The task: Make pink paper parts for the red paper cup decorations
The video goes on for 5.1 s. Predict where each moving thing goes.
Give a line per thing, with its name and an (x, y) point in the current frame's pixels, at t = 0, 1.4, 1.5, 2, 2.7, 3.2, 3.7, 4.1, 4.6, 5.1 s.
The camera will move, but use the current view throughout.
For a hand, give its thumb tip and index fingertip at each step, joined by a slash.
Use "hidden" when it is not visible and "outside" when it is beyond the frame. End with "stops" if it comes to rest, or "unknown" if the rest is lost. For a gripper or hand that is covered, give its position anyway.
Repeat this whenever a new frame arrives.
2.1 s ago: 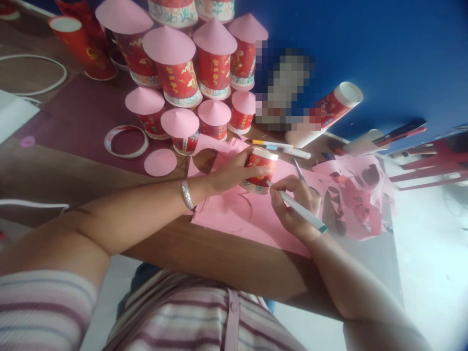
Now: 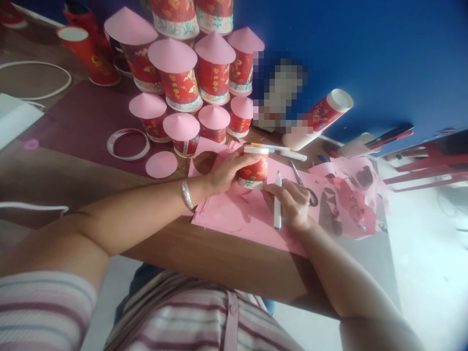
white marker with teal end: (278, 202) (281, 223) (280, 223) (277, 219) (286, 220) (283, 223) stops
left hand: (263, 154)/(261, 158) (271, 168)/(260, 159) (272, 169)/(261, 159) (275, 167)/(262, 158) (275, 171)/(262, 159) stops
right hand: (266, 187)/(261, 189) (259, 200)/(261, 201) (259, 199)/(262, 202) (259, 197)/(259, 200) (267, 193)/(265, 202) stops

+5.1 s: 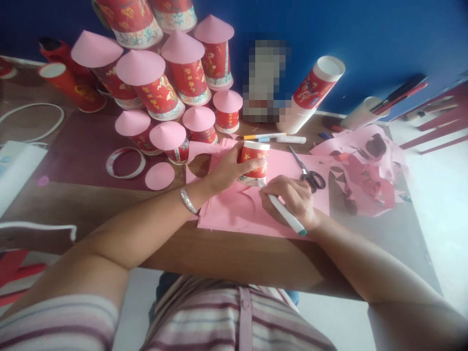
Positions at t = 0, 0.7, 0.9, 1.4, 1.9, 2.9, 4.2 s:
white marker with teal end: (284, 213) (283, 212) (288, 204) (286, 214) (284, 212) (285, 211) (284, 215)

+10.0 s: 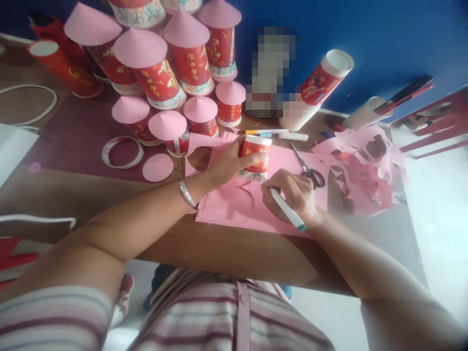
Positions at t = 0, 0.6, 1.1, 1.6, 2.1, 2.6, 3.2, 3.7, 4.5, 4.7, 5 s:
right hand: (270, 182)/(268, 195) (267, 184)/(265, 196) (265, 183)/(264, 196) (266, 187)/(263, 199) (266, 187)/(262, 198) (266, 186)/(264, 199) (265, 188)/(263, 200) (264, 191)/(259, 202) (266, 184)/(265, 194) stops

